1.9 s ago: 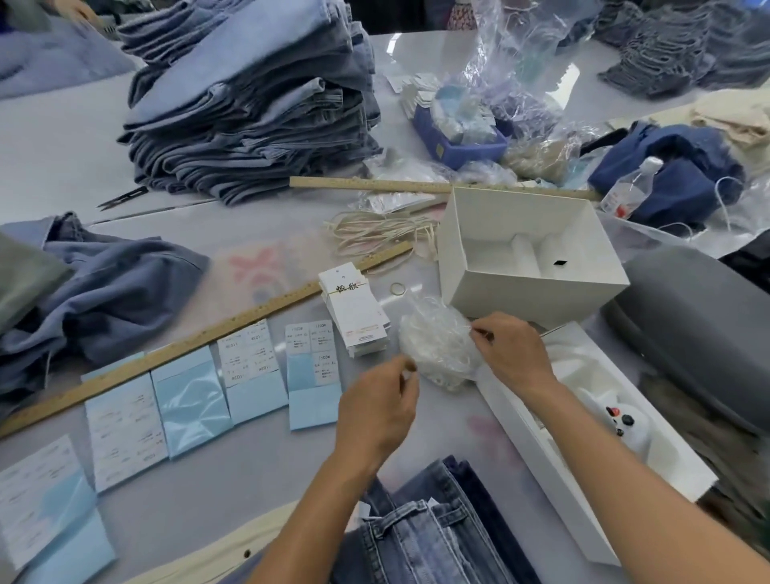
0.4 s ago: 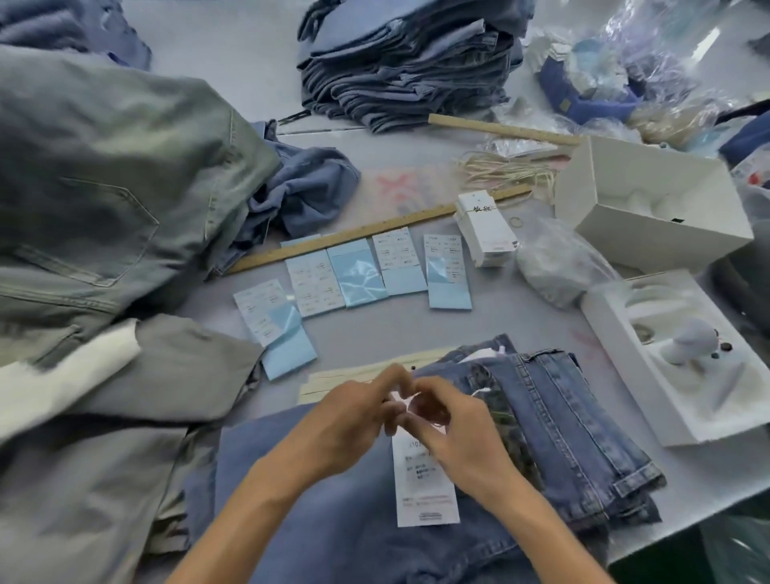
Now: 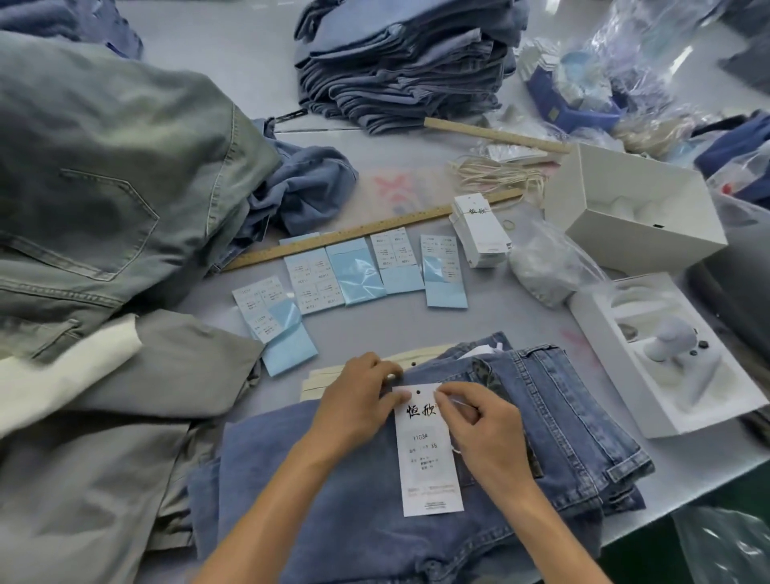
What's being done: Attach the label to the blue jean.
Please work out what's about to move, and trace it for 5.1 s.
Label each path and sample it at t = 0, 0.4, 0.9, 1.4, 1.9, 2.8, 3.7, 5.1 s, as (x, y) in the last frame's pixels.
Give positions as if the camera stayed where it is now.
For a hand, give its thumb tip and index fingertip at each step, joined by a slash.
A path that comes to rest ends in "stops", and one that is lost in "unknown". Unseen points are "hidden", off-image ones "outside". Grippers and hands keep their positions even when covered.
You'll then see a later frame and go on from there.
white paper hang tag: (427, 449) (430, 446) (431, 450) (435, 463) (432, 460) (647, 450) (532, 429) (521, 422)
thin white tag fastener string: (455, 403) (433, 401) (421, 395) (415, 392) (409, 388) (577, 346) hidden (531, 346)
blue jeans with camouflage pocket trim: (409, 482) (409, 482) (409, 482) (409, 482) (409, 482) (416, 470) (442, 449) (437, 449)
left hand: (407, 387)/(406, 374) (415, 396)/(410, 397) (403, 393)/(416, 392) (416, 403)/(421, 396) (404, 392)/(404, 378) (535, 355)/(524, 346) (517, 339)/(535, 340) (519, 327)/(520, 323)
right hand: (435, 399)/(434, 397) (430, 406)/(430, 406) (425, 399)/(423, 400) (427, 403)/(423, 403) (432, 396)/(428, 389) (577, 351)/(573, 360) (541, 353)/(540, 360) (562, 389)/(551, 380)

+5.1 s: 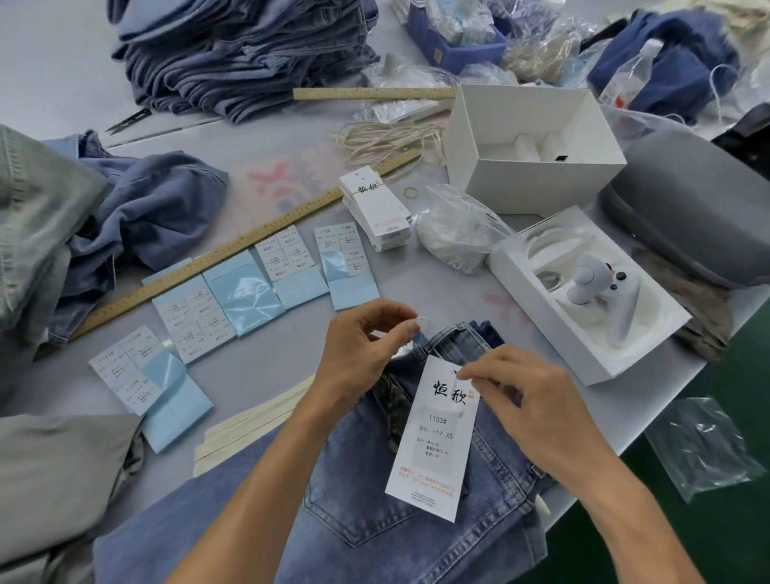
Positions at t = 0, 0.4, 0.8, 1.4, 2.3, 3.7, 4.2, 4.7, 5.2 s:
white paper hang tag: (434, 437) (431, 436) (428, 437) (426, 436) (425, 416) (426, 420) (428, 419) (431, 408) (453, 407)
thin white tag fastener string: (431, 343) (436, 347) (436, 353) (442, 349) (451, 343) (432, 345) (436, 343) (446, 346) (440, 364)
blue jeans with camouflage pocket trim: (343, 500) (343, 500) (343, 500) (343, 500) (343, 500) (343, 500) (343, 500) (343, 500) (324, 516)
left hand: (415, 325)/(415, 320) (420, 328)/(425, 326) (418, 337)/(418, 338) (434, 332)/(433, 328) (425, 336)/(432, 333) (421, 349)/(403, 322) (430, 349)/(408, 330) (389, 350)/(392, 325) (268, 466)/(264, 463)
right hand: (473, 385)/(458, 379) (453, 411)/(452, 410) (455, 400)/(436, 389) (448, 414)/(444, 412) (456, 349)/(454, 341) (439, 353)/(430, 342) (435, 353)/(438, 338) (457, 369)/(450, 356) (452, 422)/(475, 353)

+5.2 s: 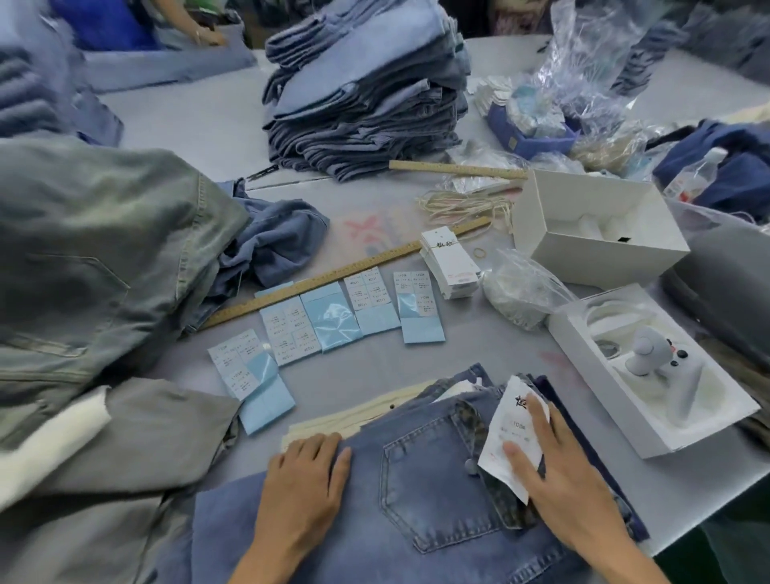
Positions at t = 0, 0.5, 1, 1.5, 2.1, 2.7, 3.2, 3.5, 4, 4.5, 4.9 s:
white paper hang tag: (511, 436) (529, 425) (509, 429) (492, 467) (498, 440) (546, 414) (547, 411) (541, 390) stops
thin white tag fastener string: (519, 376) (513, 389) (508, 403) (508, 403) (508, 403) (508, 403) (508, 403) hidden hidden hidden hidden
blue jeans with camouflage pocket trim: (391, 506) (397, 518) (405, 513) (394, 536) (393, 533) (439, 506) (435, 497) (429, 466) stops
left hand: (345, 456)/(336, 457) (211, 558)/(162, 550) (250, 527)/(200, 525) (256, 581)/(206, 564) outside/(226, 581) (323, 559)/(267, 531) (313, 558)/(248, 538) (297, 507)/(253, 481) unknown
right hand: (512, 445)/(536, 390) (524, 448)/(532, 446) (515, 449)/(524, 418) (515, 487)/(529, 404) (524, 475)/(524, 420) (568, 428)/(566, 393) (565, 421)/(563, 381) (494, 424)/(491, 367) unknown

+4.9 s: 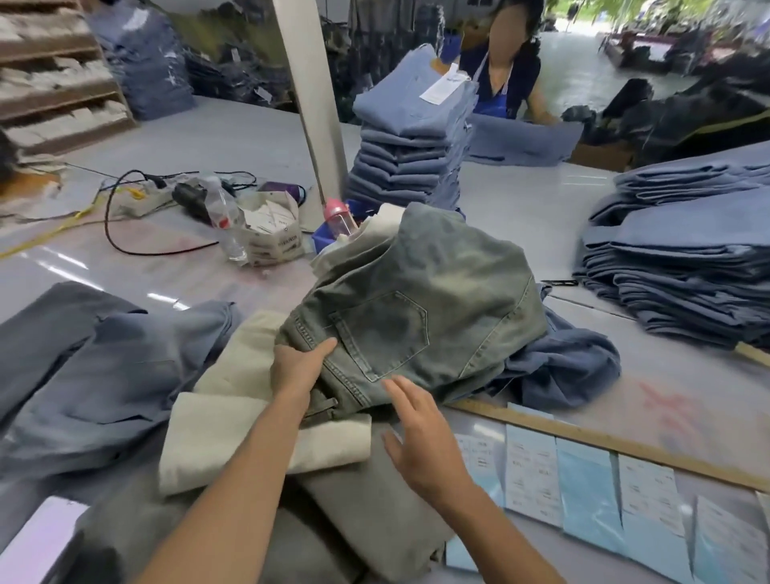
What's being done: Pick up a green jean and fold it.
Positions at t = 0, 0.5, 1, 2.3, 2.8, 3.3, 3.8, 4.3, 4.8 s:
faded green jeans: (415, 307) (409, 314) (411, 324) hidden hidden hidden outside outside outside
left hand: (336, 339)/(303, 353) (298, 354)/(285, 348) (305, 350)/(293, 357) unknown
right hand: (387, 425)/(387, 371) (348, 394)/(348, 359) (310, 481)/(348, 374) unknown

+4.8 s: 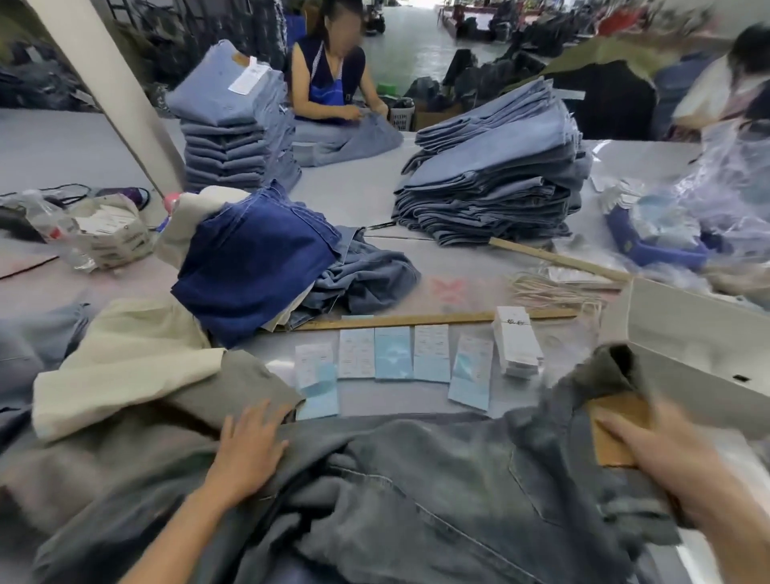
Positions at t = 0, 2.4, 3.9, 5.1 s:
faded green jeans: (385, 500) (280, 484) (269, 469) (382, 479)
left hand: (288, 442)/(289, 405) (66, 447)/(64, 394) (32, 446)/(45, 456) outside/(365, 565)
right hand: (580, 415)/(588, 392) (306, 420)/(299, 377) (259, 473)/(282, 451) (347, 391)/(360, 371)

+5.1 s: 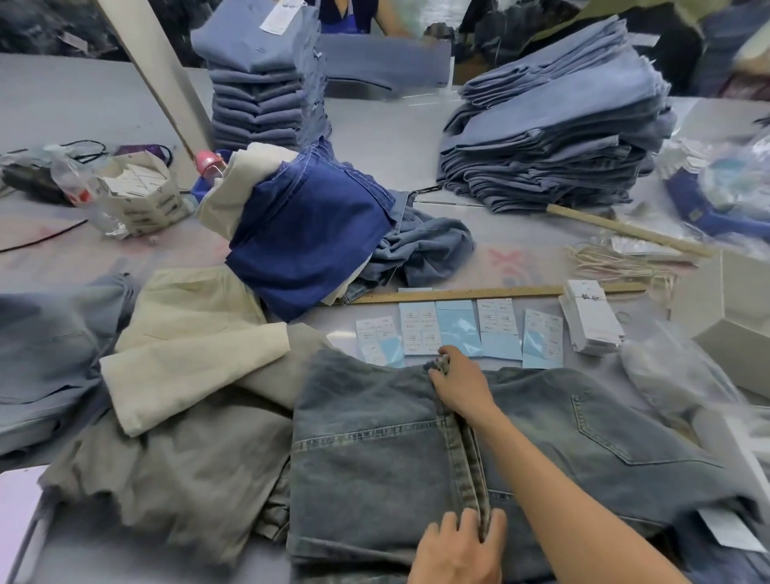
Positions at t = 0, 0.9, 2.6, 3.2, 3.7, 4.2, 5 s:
faded green jeans: (481, 464) (480, 463) (515, 452) (438, 455) (410, 464) (418, 469) (498, 349)
left hand: (480, 583)/(481, 554) (327, 441)/(319, 450) outside unknown
right hand: (427, 371)/(436, 349) (626, 393)/(649, 405) outside/(763, 405) (401, 404)/(389, 384) (467, 409)/(480, 374) (477, 404)/(493, 401) (537, 425)/(516, 426)

